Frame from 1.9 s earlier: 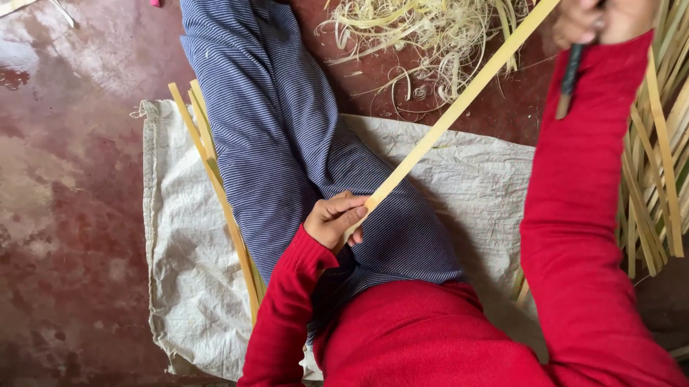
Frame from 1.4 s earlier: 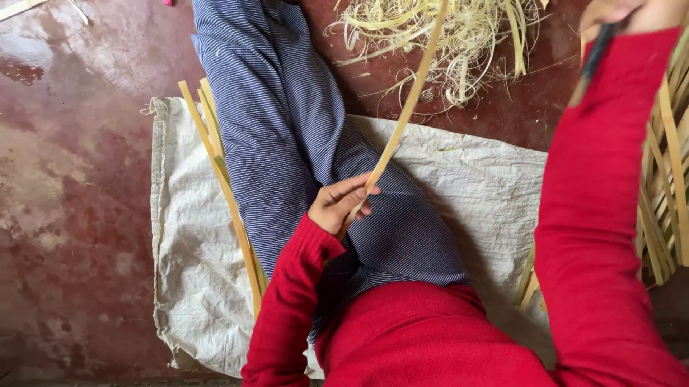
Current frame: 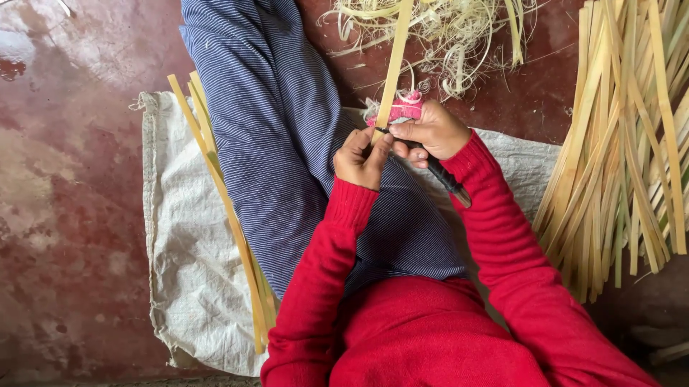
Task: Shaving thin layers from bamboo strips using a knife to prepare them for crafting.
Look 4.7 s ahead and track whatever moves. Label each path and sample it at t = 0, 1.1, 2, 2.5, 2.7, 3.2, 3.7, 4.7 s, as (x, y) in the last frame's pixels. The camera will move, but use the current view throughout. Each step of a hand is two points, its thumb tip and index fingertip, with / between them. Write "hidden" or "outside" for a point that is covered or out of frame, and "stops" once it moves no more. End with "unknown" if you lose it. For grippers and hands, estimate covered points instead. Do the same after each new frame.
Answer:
black-handled knife: (436, 169) (437, 169) (434, 171) (436, 168) (436, 164) (425, 146) (451, 106) (471, 119)
thin yellow bamboo strip: (392, 81) (396, 78) (396, 78) (399, 78) (400, 74) (388, 58) (404, 72) (401, 108)
left hand: (388, 137)/(383, 129) (390, 138)/(390, 133) (390, 138)/(389, 139) (393, 135)/(387, 140) (393, 131)/(384, 142) (378, 110)/(373, 130) (382, 139)/(382, 156) (360, 178)/(362, 182)
right hand: (390, 128)/(397, 140) (396, 121)/(400, 136) (392, 128)/(383, 125) (395, 126)/(392, 132) (396, 120)/(399, 131) (385, 102)/(388, 109) (427, 48)/(421, 44) (449, 57)/(451, 61)

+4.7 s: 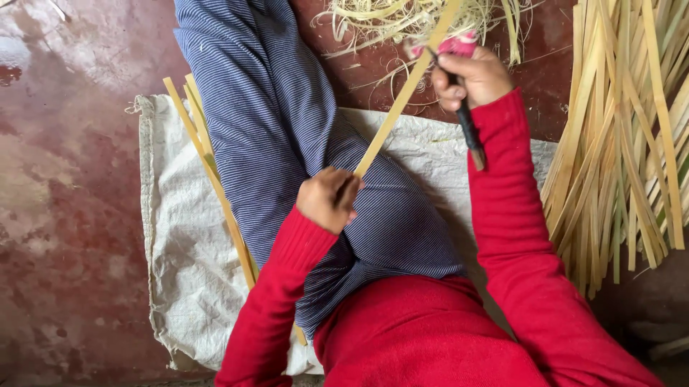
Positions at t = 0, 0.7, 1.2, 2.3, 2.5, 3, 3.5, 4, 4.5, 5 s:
black-handled knife: (465, 120) (427, 166) (443, 123) (493, 79) (469, 108) (435, 136) (423, 161) (404, 166) (397, 175) (400, 169)
thin yellow bamboo strip: (396, 110) (387, 93) (381, 136) (387, 160) (381, 143) (385, 109) (385, 102) (358, 127) (349, 183) (347, 210)
left hand: (356, 180)/(358, 183) (377, 137)/(372, 134) (378, 152)/(377, 154) (381, 178)/(380, 176) (379, 156)/(376, 155) (376, 125)/(374, 127) (374, 132)/(378, 141) (355, 155)/(361, 164) (349, 196)/(353, 205) (345, 226)/(347, 234)
right hand: (442, 59)/(445, 63) (389, 129)/(391, 134) (414, 79)/(413, 78) (487, 24)/(482, 18) (453, 49)/(442, 43) (413, 86)/(414, 94) (386, 126)/(382, 127) (364, 135)/(364, 131) (359, 145)/(361, 144) (365, 134)/(368, 131)

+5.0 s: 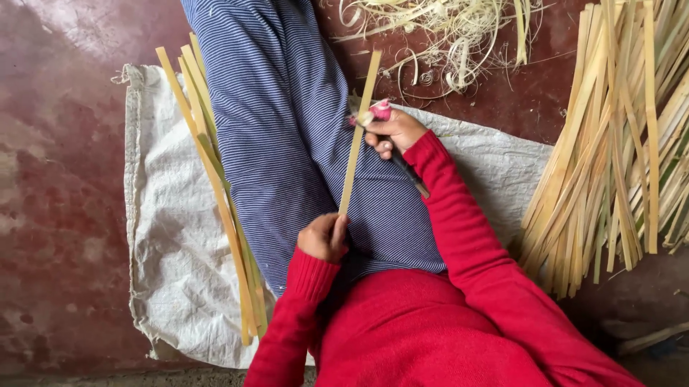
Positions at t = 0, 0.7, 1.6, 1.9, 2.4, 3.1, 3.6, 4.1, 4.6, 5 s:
black-handled knife: (401, 161) (398, 162) (460, 112) (429, 138) (455, 101) (457, 74) (480, 35) (464, 58) (445, 71) (448, 71)
thin yellow bamboo strip: (346, 200) (354, 152) (373, 133) (385, 106) (386, 126) (399, 6) (403, 52) (377, 118) (390, 29) (396, 36)
left hand: (344, 217)/(344, 225) (356, 155)/(354, 163) (371, 143)/(372, 142) (388, 114)/(385, 129) (385, 133)/(384, 141) (396, 22)/(382, 32) (407, 57)/(401, 81) (393, 72)/(392, 64) (397, 40)/(396, 29) (402, 43)/(396, 45)
right hand: (367, 123)/(370, 120) (365, 125)/(370, 128) (445, 45)/(427, 44) (396, 98)/(397, 103) (427, 53)/(432, 54) outside outside outside (410, 20)/(401, 9) (417, 17)/(414, 15)

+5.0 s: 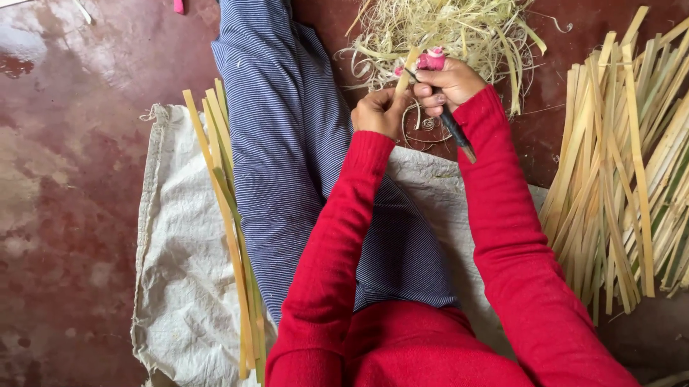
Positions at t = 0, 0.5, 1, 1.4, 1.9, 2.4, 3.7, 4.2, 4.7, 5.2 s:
black-handled knife: (447, 119) (445, 121) (438, 134) (459, 117) (460, 129) (448, 140) (493, 140) stops
thin yellow bamboo strip: (401, 88) (401, 94) (395, 102) (401, 112) (395, 127) (396, 124) (230, 280) (246, 287) hidden hidden
small bundle of yellow and green bamboo strips: (234, 231) (234, 231) (234, 231) (234, 231) (234, 231) (234, 231) (234, 231) (234, 231) (251, 236) (36, 254)
left hand: (406, 94)/(400, 95) (402, 105)/(399, 104) (394, 110)/(391, 112) (398, 120)/(396, 119) (395, 138)/(394, 133) (399, 130)/(400, 131) (214, 247)/(218, 251) (215, 207)/(170, 199) (243, 235)/(231, 223) (22, 213)/(10, 201)
right hand: (420, 74)/(417, 72) (421, 74)/(418, 68) (410, 93)/(404, 90) (441, 65)/(435, 55) (443, 73)/(442, 65) (421, 91)/(420, 85) (494, 72)/(471, 71) (496, 69)/(475, 69) (490, 72)/(489, 81) (491, 77)/(481, 78)

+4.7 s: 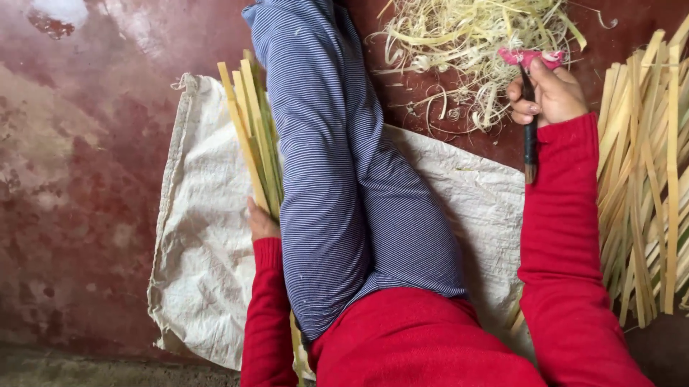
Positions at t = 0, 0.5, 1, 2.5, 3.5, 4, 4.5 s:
black-handled knife: (530, 131) (527, 132) (519, 131) (531, 159) (602, 189) (628, 199) (593, 195)
small bundle of yellow and green bamboo strips: (269, 210) (78, 192) (153, 83) (232, 188) stops
thin yellow bamboo strip: hidden hidden hidden hidden (651, 137) (623, 120) (506, 154)
left hand: (260, 210)/(249, 197) (60, 158)/(51, 143) (186, 61)/(150, 56) (468, 122)/(445, 98) (402, 138)/(407, 112) (403, 145)/(402, 124) (500, 148)/(511, 139)
right hand: (532, 59)/(530, 69) (532, 66)/(521, 66) (519, 68)/(518, 74) (551, 74)/(488, 95) (635, 211)/(646, 202) (616, 198)/(621, 189) (549, 164)/(551, 157)

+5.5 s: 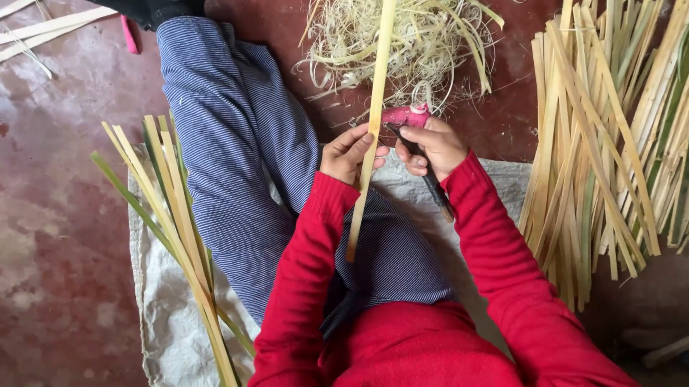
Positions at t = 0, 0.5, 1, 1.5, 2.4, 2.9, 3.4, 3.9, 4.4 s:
black-handled knife: (428, 178) (419, 178) (425, 171) (425, 177) (450, 130) (479, 94) (545, 36) (460, 134) (421, 179)
thin yellow bamboo strip: (377, 108) (374, 108) (386, 107) (386, 105) (401, 115) (414, 124) (383, 139) (371, 123) (388, 120)
left hand: (370, 136)/(370, 125) (367, 134)/(373, 122) (372, 142)/(378, 130) (371, 142)/(374, 131) (368, 191)/(379, 182) (360, 233)/(373, 224) (342, 252)/(349, 236) (360, 153)/(359, 137) (382, 156)/(377, 136)
right hand: (403, 127)/(401, 139) (385, 144)/(377, 140) (390, 140)/(376, 129) (388, 145)/(374, 136) (423, 87)/(425, 88) (456, 36)/(451, 33) (491, 8)/(490, 11) (433, 62)/(425, 85) (389, 147)/(374, 133)

